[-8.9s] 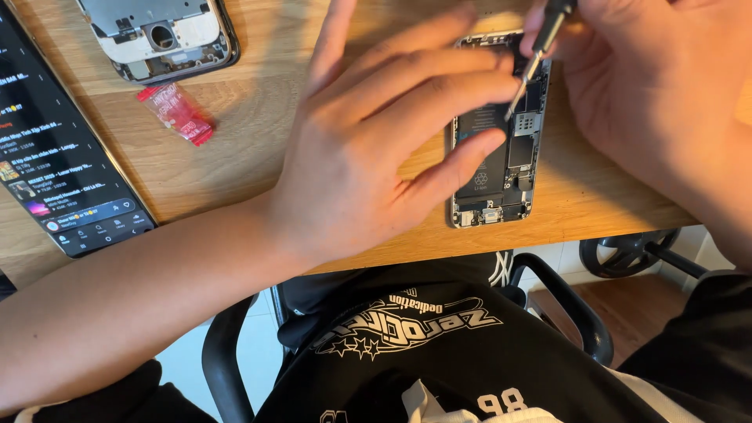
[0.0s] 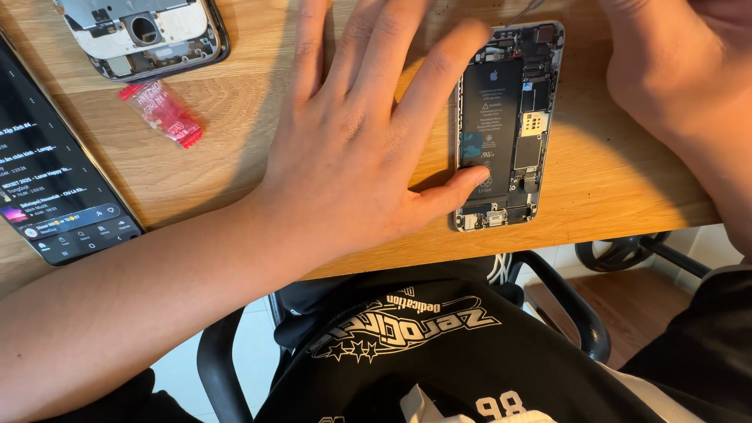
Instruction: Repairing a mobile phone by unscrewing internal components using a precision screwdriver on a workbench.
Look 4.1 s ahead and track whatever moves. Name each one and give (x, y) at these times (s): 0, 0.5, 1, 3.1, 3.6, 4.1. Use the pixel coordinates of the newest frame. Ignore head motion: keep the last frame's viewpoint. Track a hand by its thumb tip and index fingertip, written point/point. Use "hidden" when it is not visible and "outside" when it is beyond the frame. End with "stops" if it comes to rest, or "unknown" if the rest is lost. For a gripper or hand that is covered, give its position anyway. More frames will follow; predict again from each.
black precision screwdriver: hidden (589, 40) (460, 3) outside (410, 2) (413, 16)
left hand: (485, 163)/(474, 34) (515, 117)/(498, 35) (466, 26)/(471, 10) (474, 64)/outside (489, 135)/outside (488, 136)/(461, 9)

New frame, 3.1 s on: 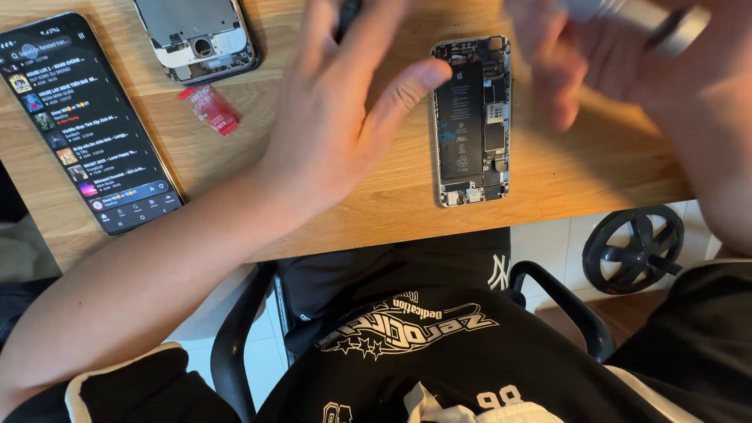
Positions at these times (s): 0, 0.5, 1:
black precision screwdriver: (349, 15) (398, 29) (402, 41)
silver precision screwdriver: (629, 13) (532, 7) (508, 6)
left hand: (443, 66)/outside (464, 126)/(427, 24) (467, 130)/(435, 33)
right hand: (713, 43)/(625, 33) (573, 2)/(547, 21) (489, 24)/(502, 31)

